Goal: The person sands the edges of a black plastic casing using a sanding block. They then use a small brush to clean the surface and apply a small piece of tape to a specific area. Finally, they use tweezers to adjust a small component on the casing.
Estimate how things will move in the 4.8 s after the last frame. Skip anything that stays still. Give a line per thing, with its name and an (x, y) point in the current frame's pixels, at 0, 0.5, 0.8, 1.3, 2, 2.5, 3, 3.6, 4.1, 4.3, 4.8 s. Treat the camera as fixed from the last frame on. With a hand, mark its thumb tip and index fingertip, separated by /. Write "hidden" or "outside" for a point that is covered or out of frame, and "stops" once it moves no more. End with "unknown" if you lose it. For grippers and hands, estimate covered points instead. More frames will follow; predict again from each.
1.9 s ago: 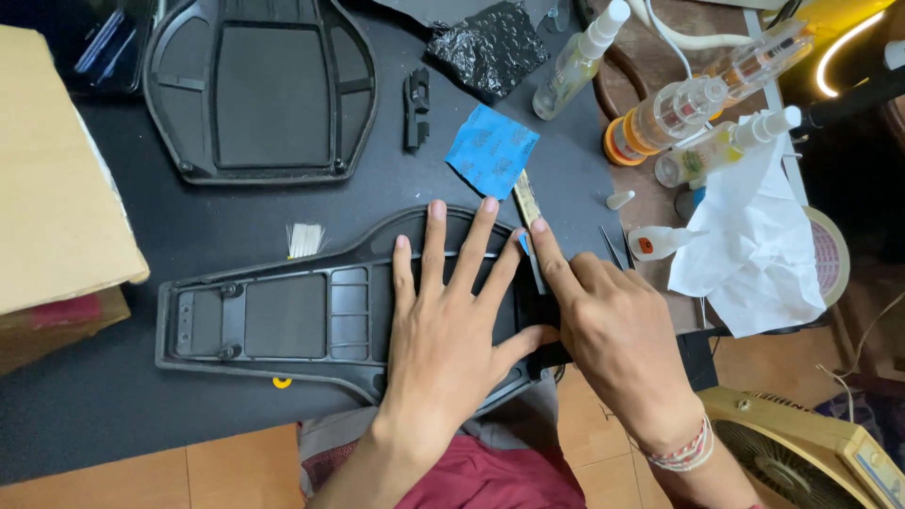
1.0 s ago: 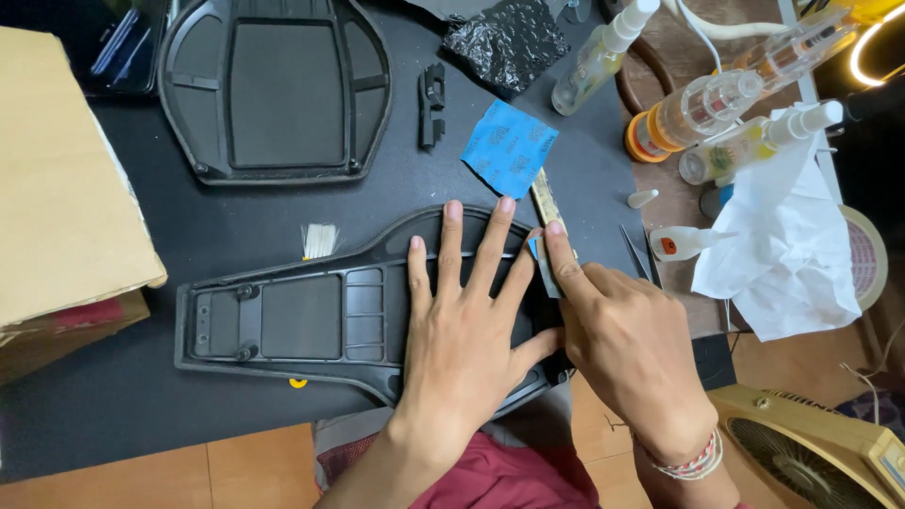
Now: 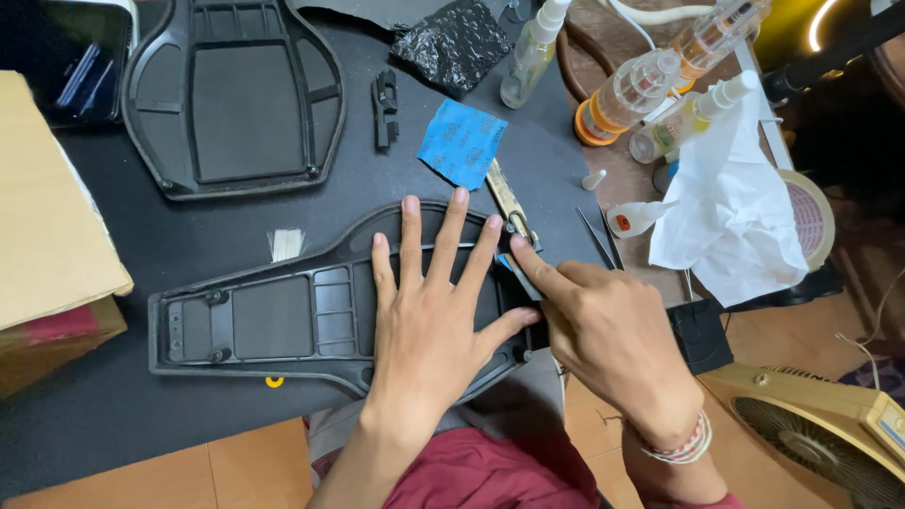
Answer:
black plastic casing: (358, 310) (359, 311) (358, 309) (359, 305) (358, 306) (357, 313) (343, 334) (349, 311) (332, 343) (326, 346) (323, 342)
small folded gray and blue sandpaper: (518, 276) (501, 232) (509, 244) (492, 254) (503, 236) (533, 241) stops
small yellow brush: (286, 252) (286, 252) (286, 252) (286, 252) (286, 252) (286, 252) (286, 252) (251, 371) (208, 440) (238, 418) (538, 247)
left hand: (536, 314)/(496, 216) (524, 311)/(490, 225) (523, 310)/(491, 223) (512, 304)/(481, 263) (521, 311)/(492, 234) (510, 311)/(489, 247) (258, 419)/(226, 434) (193, 428)/(167, 440) outside outside (441, 386)/(413, 359)
right hand: (562, 304)/(515, 243) (541, 262)/(505, 195) (538, 271)/(514, 207) (527, 273)/(489, 214) (527, 262)/(499, 203) (551, 281)/(567, 211) (328, 417)/(318, 390) (285, 394)/(275, 374) (238, 444)/(179, 413) (217, 477)/(166, 475) (512, 278)/(509, 267)

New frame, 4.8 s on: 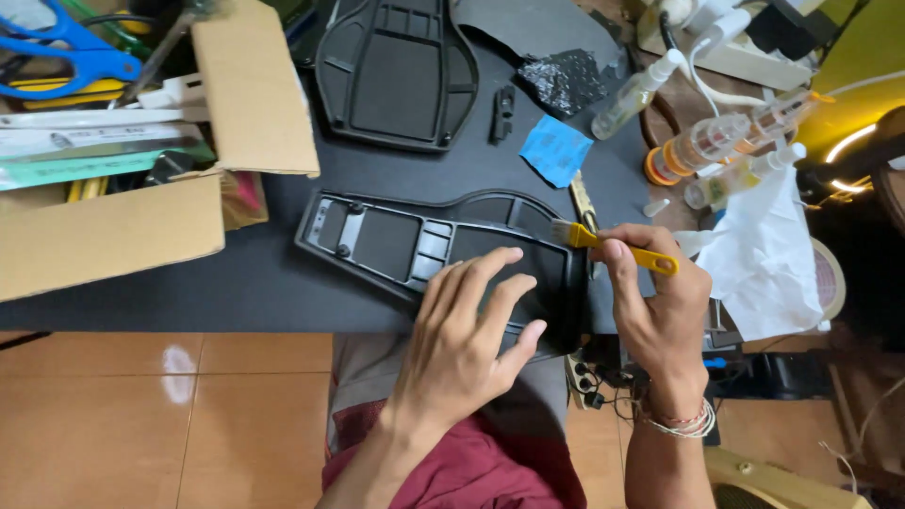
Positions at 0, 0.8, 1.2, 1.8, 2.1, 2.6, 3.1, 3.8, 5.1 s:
black plastic casing: (452, 259) (466, 260) (455, 261) (450, 265) (442, 270) (436, 270) (435, 272) (441, 273) (456, 268)
small yellow brush: (611, 246) (598, 281) (526, 244) (501, 211) (448, 209) (405, 204) (441, 170) (400, 229) (565, 339)
left hand: (537, 317)/(527, 285) (558, 362)/(501, 265) (537, 361)/(472, 270) (361, 279)/(303, 247) (363, 279)/(283, 247) (364, 280)/(270, 249) (359, 279)/(292, 246) (377, 278)/(296, 246) (526, 371)/(433, 264)
right hand: (614, 242)/(607, 239) (598, 270)/(599, 293) (534, 240)/(520, 255) (483, 208)/(488, 217) (421, 220)/(417, 217) (372, 213)/(368, 215) (402, 166)/(395, 176) (373, 232)/(358, 237) (572, 349)/(554, 341)

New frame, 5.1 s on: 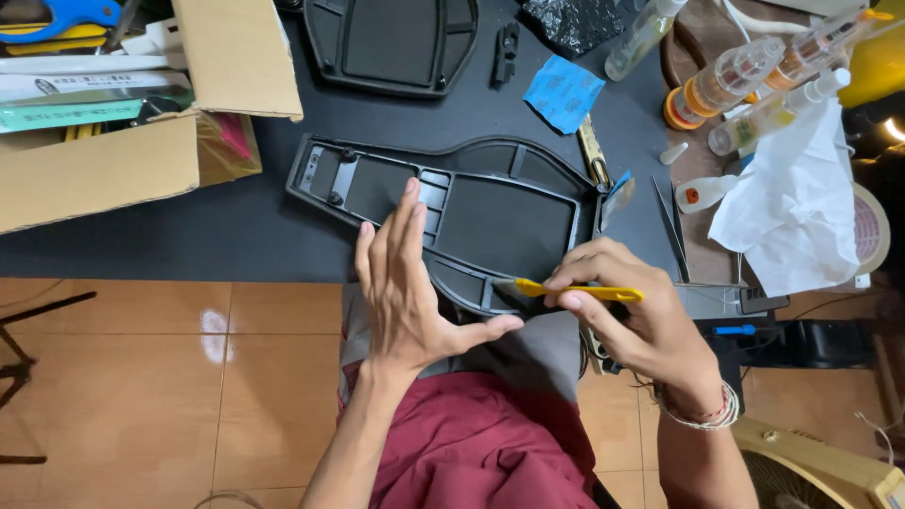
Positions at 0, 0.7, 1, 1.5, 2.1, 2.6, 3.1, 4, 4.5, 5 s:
small folded gray and blue sandpaper: (617, 198) (617, 198) (617, 198) (617, 198) (617, 198) (617, 198) (617, 198) (617, 198) (633, 209) (588, 200)
small yellow brush: (566, 291) (647, 261) (642, 265) (628, 240) (619, 232) (620, 246) (704, 238) (652, 203) (639, 200) (639, 200)
left hand: (521, 321)/(421, 209) (549, 298)/(536, 280) (550, 297)/(537, 279) (550, 298)/(538, 280) (551, 299)/(536, 279) (550, 299)/(537, 279) (576, 273)/(537, 274) (578, 254)/(558, 220) (568, 248)/(569, 191) (569, 235)/(575, 179)
right hand: (565, 295)/(548, 288) (644, 251)/(629, 267) (637, 255)/(628, 268) (617, 238)/(608, 245) (610, 241)/(595, 237) (613, 251)/(597, 255) (708, 241)/(675, 235) (606, 224)/(628, 199) (673, 211)/(673, 205) (596, 179)/(597, 162)

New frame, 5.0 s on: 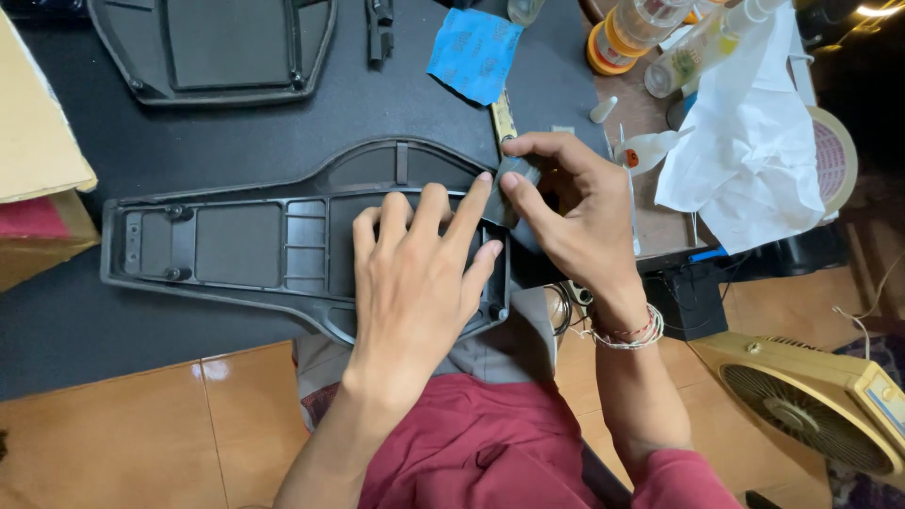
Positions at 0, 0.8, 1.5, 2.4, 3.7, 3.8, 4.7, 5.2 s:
black plastic casing: (331, 245) (326, 232) (326, 232) (326, 224) stops
small folded gray and blue sandpaper: (509, 191) (509, 182) (514, 184) (495, 203) (496, 187) stops
left hand: (491, 241)/(483, 177) (492, 231)/(477, 170) (495, 231)/(476, 171) (475, 234)/(475, 172) (480, 184)/(482, 190) (484, 183)/(486, 189) (474, 180)/(478, 187) (482, 178)/(484, 184)
right hand: (507, 171)/(505, 150) (505, 163)/(503, 153) (510, 169)/(509, 161) (505, 185)/(529, 183) (500, 172)/(515, 163) (506, 172)/(520, 164) (496, 170)/(513, 165) (505, 165)/(525, 162)

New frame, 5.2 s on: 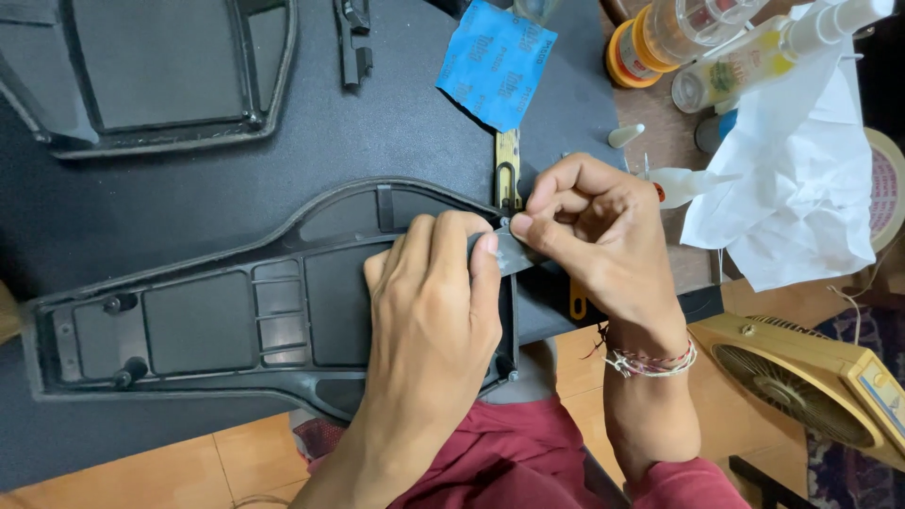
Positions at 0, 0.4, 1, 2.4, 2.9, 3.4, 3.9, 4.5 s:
small folded gray and blue sandpaper: (508, 252) (509, 251) (514, 258) (516, 259) (514, 257) (515, 251) (522, 250) (527, 253)
left hand: (488, 243)/(490, 244) (485, 243)/(488, 244) (487, 247)/(490, 246) (495, 253)/(488, 260) (493, 250)/(489, 257) (494, 247)/(489, 253) (501, 256)/(488, 261) (503, 251)/(492, 261)
right hand: (513, 218)/(538, 216) (511, 220)/(534, 218) (520, 226)/(527, 221) (515, 219)/(539, 199) (515, 215)/(542, 197) (516, 212)/(547, 193) (514, 211)/(547, 188) (510, 205)/(546, 182)

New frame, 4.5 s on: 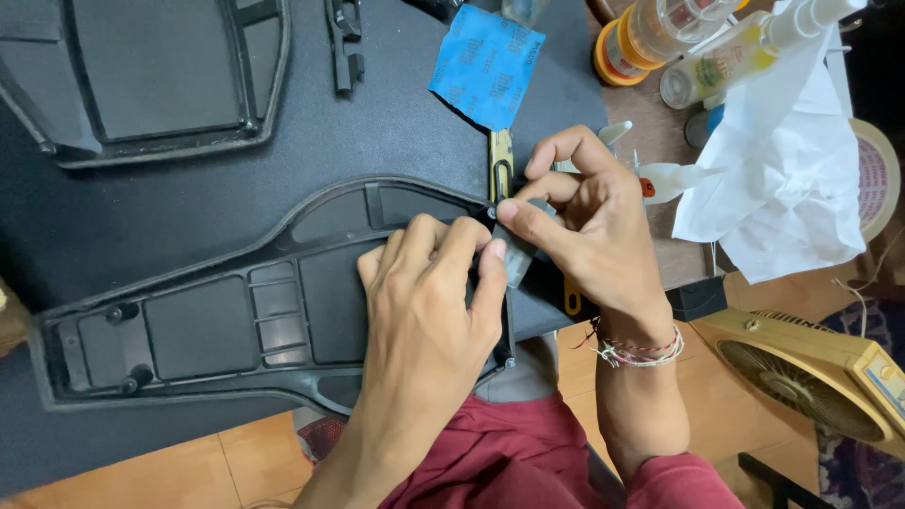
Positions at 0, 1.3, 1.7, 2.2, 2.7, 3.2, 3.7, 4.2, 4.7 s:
small folded gray and blue sandpaper: (519, 250) hidden hidden (522, 283) (522, 283) (522, 283) (522, 283) hidden hidden
pale yellow utility knife: (499, 168) (512, 170) (540, 174) (551, 233) (557, 228) (543, 250) (525, 246) (514, 244) (512, 244)
blue sandpaper square: (486, 66) (486, 66) (498, 95) (477, 89) stops
left hand: (495, 249)/(485, 259) (518, 300)/(474, 241) (519, 308)/(469, 229) (514, 309)/(483, 222) stops
right hand: (502, 204)/(536, 180) (527, 195)/(527, 150) (596, 179)/(547, 155) (591, 252)/(555, 258) (576, 258)/(561, 263) (544, 258)/(515, 223) (530, 244)/(501, 218) stops

